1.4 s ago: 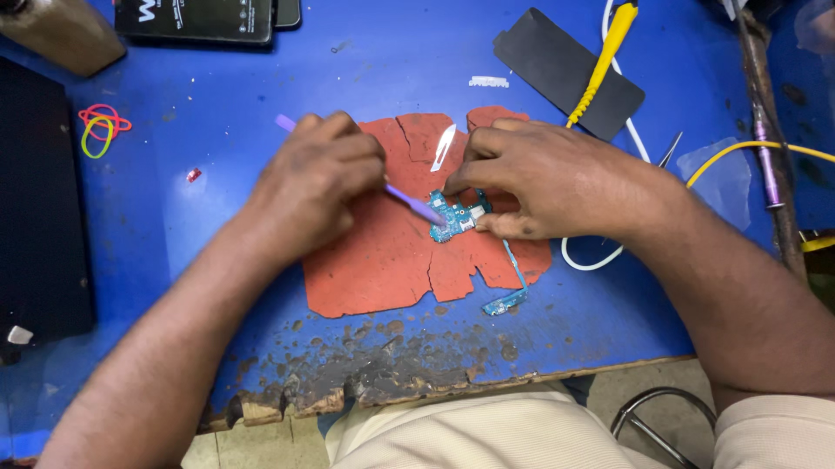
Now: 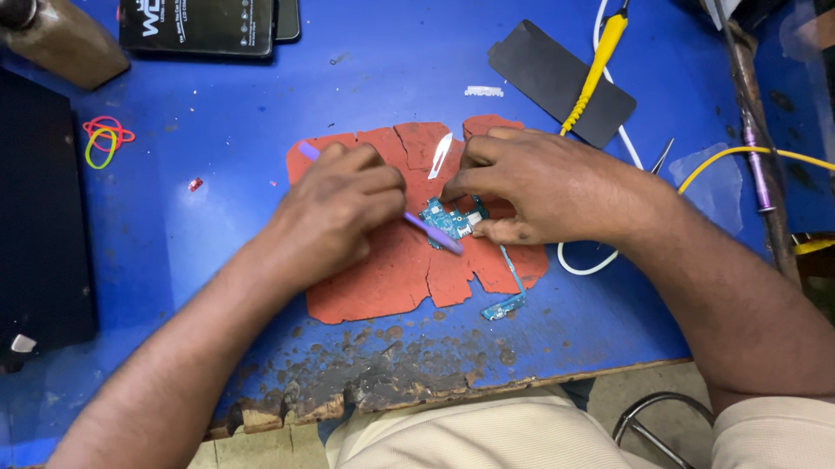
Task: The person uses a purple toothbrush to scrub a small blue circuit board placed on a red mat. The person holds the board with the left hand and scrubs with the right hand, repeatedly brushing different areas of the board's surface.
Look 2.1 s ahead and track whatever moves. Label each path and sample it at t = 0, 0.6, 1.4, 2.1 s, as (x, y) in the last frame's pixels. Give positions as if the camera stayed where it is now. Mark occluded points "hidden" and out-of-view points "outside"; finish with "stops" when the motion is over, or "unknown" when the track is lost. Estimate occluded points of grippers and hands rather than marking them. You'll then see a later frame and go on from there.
purple toothbrush: (414, 220) (398, 204) (416, 223) (414, 219)

